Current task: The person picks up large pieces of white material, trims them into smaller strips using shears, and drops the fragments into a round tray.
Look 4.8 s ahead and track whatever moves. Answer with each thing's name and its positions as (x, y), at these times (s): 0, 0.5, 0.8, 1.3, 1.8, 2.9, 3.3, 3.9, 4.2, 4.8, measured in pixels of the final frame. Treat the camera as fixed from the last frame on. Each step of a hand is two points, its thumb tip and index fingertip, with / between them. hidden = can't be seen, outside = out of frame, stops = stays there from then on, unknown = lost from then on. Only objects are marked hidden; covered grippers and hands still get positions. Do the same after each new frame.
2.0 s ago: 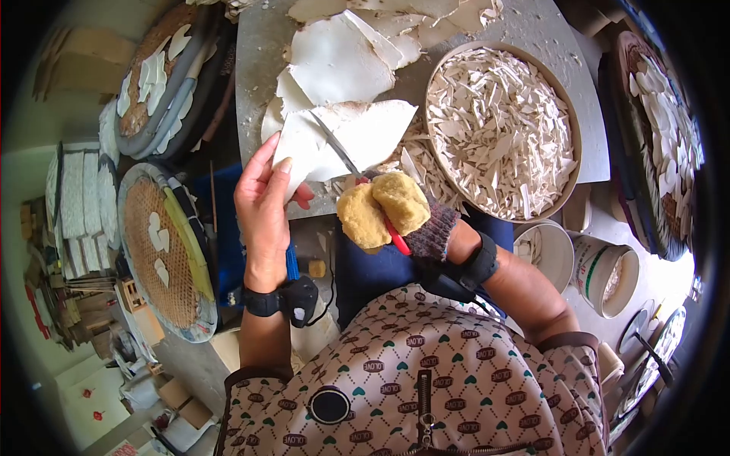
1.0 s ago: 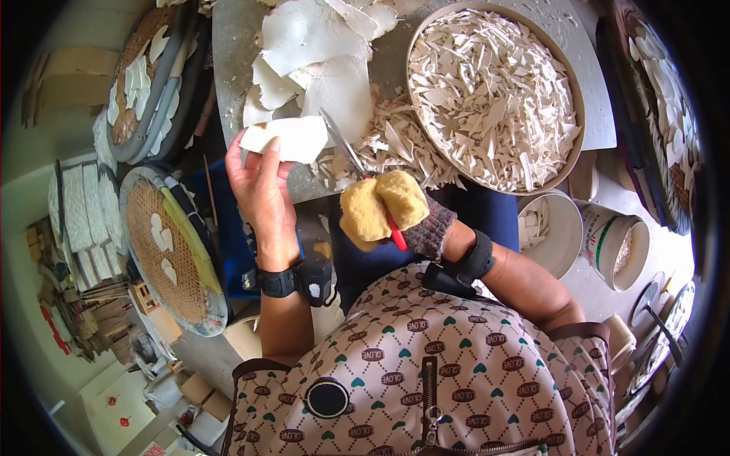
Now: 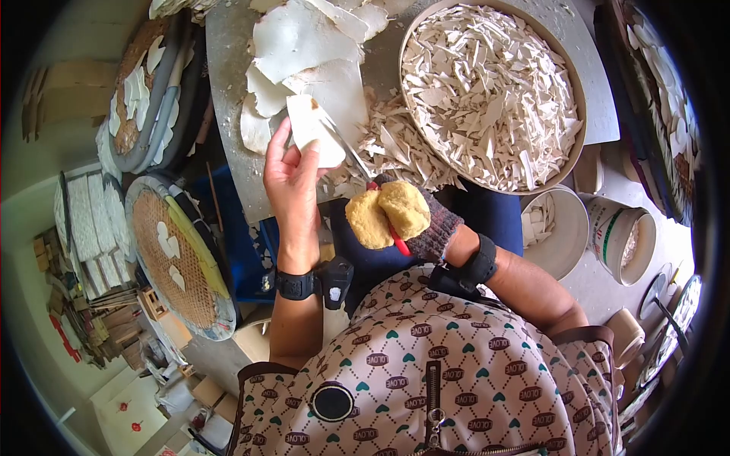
red shears with yellow padded handles: (374, 189) (382, 190) (383, 195) (383, 200) (373, 282) (394, 194) (400, 190) (413, 200) (406, 207) (409, 214)
medium white sheet: (339, 91) (339, 91) (339, 91) (339, 91) (339, 91) (339, 91) (339, 91) (339, 91) (339, 91) (321, 107)
oblong white piece: (314, 130) (337, 134) (343, 140) (322, 171) hidden hidden hidden hidden hidden hidden
small white rectangular chip: hidden hidden hidden (358, 123) (363, 123) (354, 135) (367, 143) (363, 153) (281, 189) hidden
left hand: (313, 144)/(293, 121) (328, 150)/(318, 127) (327, 152)/(322, 136) (314, 170)/(316, 158) (348, 128)/(332, 123) (351, 143)/(335, 117) (361, 149)/(349, 123) (350, 151)/(358, 140) (266, 193)/(271, 181) (311, 142)/(288, 132)
right hand: (372, 230)/(357, 207) (383, 224)/(364, 208) (378, 234)/(364, 212) (379, 245)/(366, 221) (392, 302)/(371, 280) (387, 225)/(375, 206) (391, 227)/(383, 206) (411, 236)/(396, 211) (405, 251)/(398, 225) (412, 251)/(409, 229)

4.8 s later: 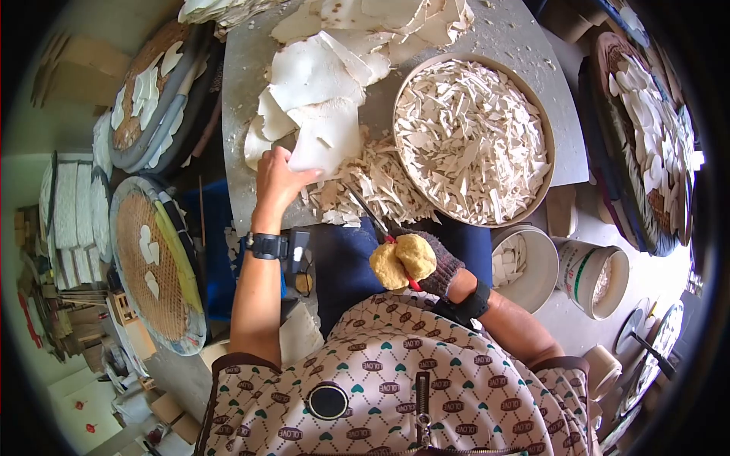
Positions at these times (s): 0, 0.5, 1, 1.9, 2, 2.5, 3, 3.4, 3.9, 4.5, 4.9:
red shears with yellow padded handles: (389, 239) (393, 233) (403, 219) (391, 218) (389, 218) (389, 216) (387, 214) (387, 211) (390, 204) (385, 209) (386, 210)
medium white sheet: (325, 137) (292, 149) (354, 183) (359, 169) (358, 168) (358, 169) (359, 169) (355, 165) (355, 169) (342, 161) (347, 163)
left hand: (309, 168)/(290, 156) (242, 153)/(244, 139) (286, 181)/(289, 167) (324, 190)/(282, 167) (324, 187)/(281, 166) unknown
right hand: (389, 272)/(387, 253) (396, 255)/(387, 246) (405, 228)/(389, 236) (382, 244)/(371, 232) (378, 248)/(369, 233) (379, 253)/(370, 234) (375, 246)/(368, 229) (381, 241)/(369, 227) (382, 237)/(374, 217) (379, 239)/(367, 227) (378, 240)/(367, 228)

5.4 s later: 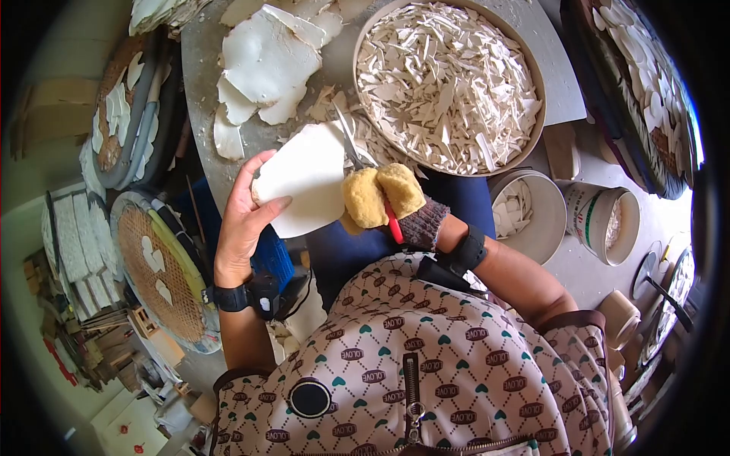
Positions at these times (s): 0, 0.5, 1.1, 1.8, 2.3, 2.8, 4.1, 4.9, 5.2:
red shears with yellow padded handles: (365, 173) (359, 188) (359, 188) (360, 189) (360, 183) (356, 184) (358, 191) (364, 251) (366, 205)
medium white sheet: (303, 179) (271, 160) (279, 154) (286, 156) (293, 159) (287, 166) (287, 194) hidden hidden
jagged white strip: hidden hidden hidden hidden hidden hidden hidden (332, 124) (286, 123)
left hand: (286, 198)/(269, 151) (256, 171)/(223, 160) (267, 164)/(231, 147) (272, 161)/(247, 140) (280, 165)/(253, 140) (278, 166)/(250, 143) (280, 185)/(275, 150) (330, 140)/(322, 134) (266, 140)/(264, 128)
right hand: (368, 202)/(348, 190) (355, 225)/(341, 206) (357, 229)/(342, 214) (356, 233)/(345, 211) (359, 229)/(347, 205) (356, 220)/(342, 204) (362, 238)/(352, 214) (373, 267)/(359, 249) (367, 228)/(359, 218)

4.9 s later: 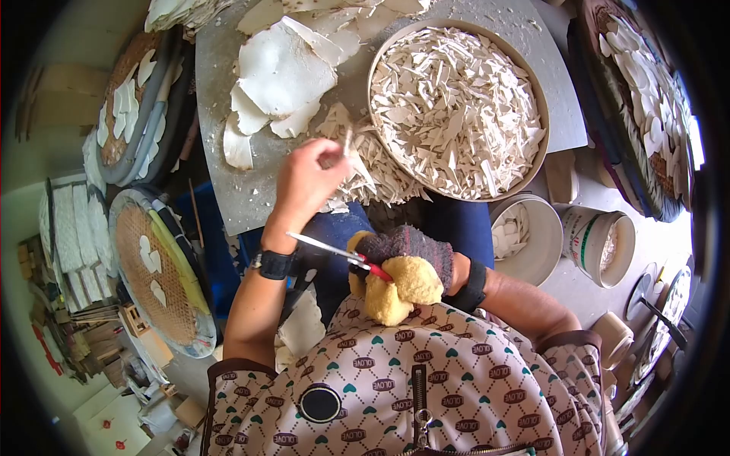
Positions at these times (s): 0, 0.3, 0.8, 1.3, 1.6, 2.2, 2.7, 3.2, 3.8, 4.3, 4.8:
red shears with yellow padded handles: (371, 269) (373, 224) (366, 206) (364, 206) (367, 206) (367, 204) (369, 201) (363, 212) (357, 231) (358, 271) (365, 231)
jagged white strip: (346, 144) (302, 139) (318, 166) (312, 161) (316, 160) (323, 161) (322, 171) (318, 168) (215, 226) hidden hidden
small white scrap: hidden hidden hidden hidden hidden hidden hidden hidden hidden (350, 137) (279, 155)
left hand: (342, 159)/(334, 152) (280, 155)/(277, 142) (307, 171)/(305, 157) (308, 162)/(302, 148) (310, 159)/(305, 145) (318, 161)/(312, 147) (321, 169)/(318, 151) (310, 167)/(303, 148) (211, 222)/(206, 208) (348, 148)/(341, 138) (277, 169)/(275, 163)
right hand: (379, 285)/(366, 267) (372, 247)/(365, 236) (362, 249)/(352, 227) (359, 236)/(348, 224) (363, 240)/(354, 224) (362, 236)/(354, 220) (362, 232)/(351, 220) (359, 253)/(347, 230) (363, 259)/(356, 244) (367, 292)/(355, 268) (369, 255)/(359, 245)

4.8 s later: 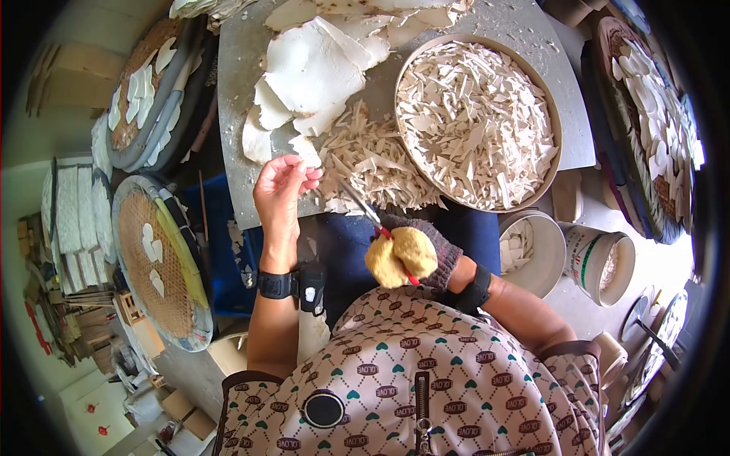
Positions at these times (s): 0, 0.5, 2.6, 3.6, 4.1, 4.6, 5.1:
red shears with yellow padded handles: (384, 233) (387, 223) (409, 234) (401, 241) (408, 233) (403, 247) (393, 259)
small white scrap: (305, 150) (359, 165) (350, 180) hidden hidden hidden hidden
large white sheet: hidden hidden hidden outside outside outside (267, 14)
left hand: (302, 164)/(300, 158) (345, 178)/(341, 167) (352, 179)/(349, 172) (364, 10)/outside (415, 19)/outside outside (262, 63)/(268, 51)
right hand: (387, 256)/(377, 246) (382, 255)/(375, 239) (409, 254)/(400, 252) (402, 227)/(392, 243) (409, 238)/(400, 234) (404, 252)/(398, 244) (392, 264)/(386, 257)

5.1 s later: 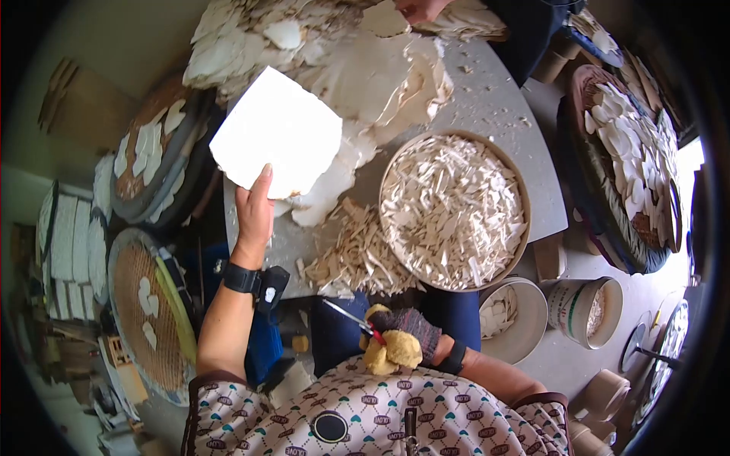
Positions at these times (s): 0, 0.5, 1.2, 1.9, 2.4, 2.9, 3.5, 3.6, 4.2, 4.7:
red shears with yellow padded handles: (376, 335) (372, 343) (399, 316) (403, 302) (396, 299) stops
large white sheet: (276, 133) (284, 183) (312, 232) (301, 233) (341, 245) (341, 232) (337, 253) (343, 256) (340, 225) (359, 238)
left hand: (269, 169)/(274, 156) (260, 208)/(258, 202) (285, 203)/(286, 187) (256, 237)/(260, 223) (295, 262)/(295, 240) (307, 248)/(303, 225) (310, 273)/(302, 270) (312, 277)/(305, 272) (303, 247)/(300, 227) (326, 251)/(323, 229)
right hand: (375, 340)/(370, 334) (371, 349)/(367, 343) (396, 330)/(391, 317) (414, 314)/(401, 309) (413, 304)/(394, 299) (404, 307)/(385, 306) (411, 314)/(397, 311) (413, 313)/(398, 311) (412, 312)/(396, 307) (410, 307)/(389, 303)

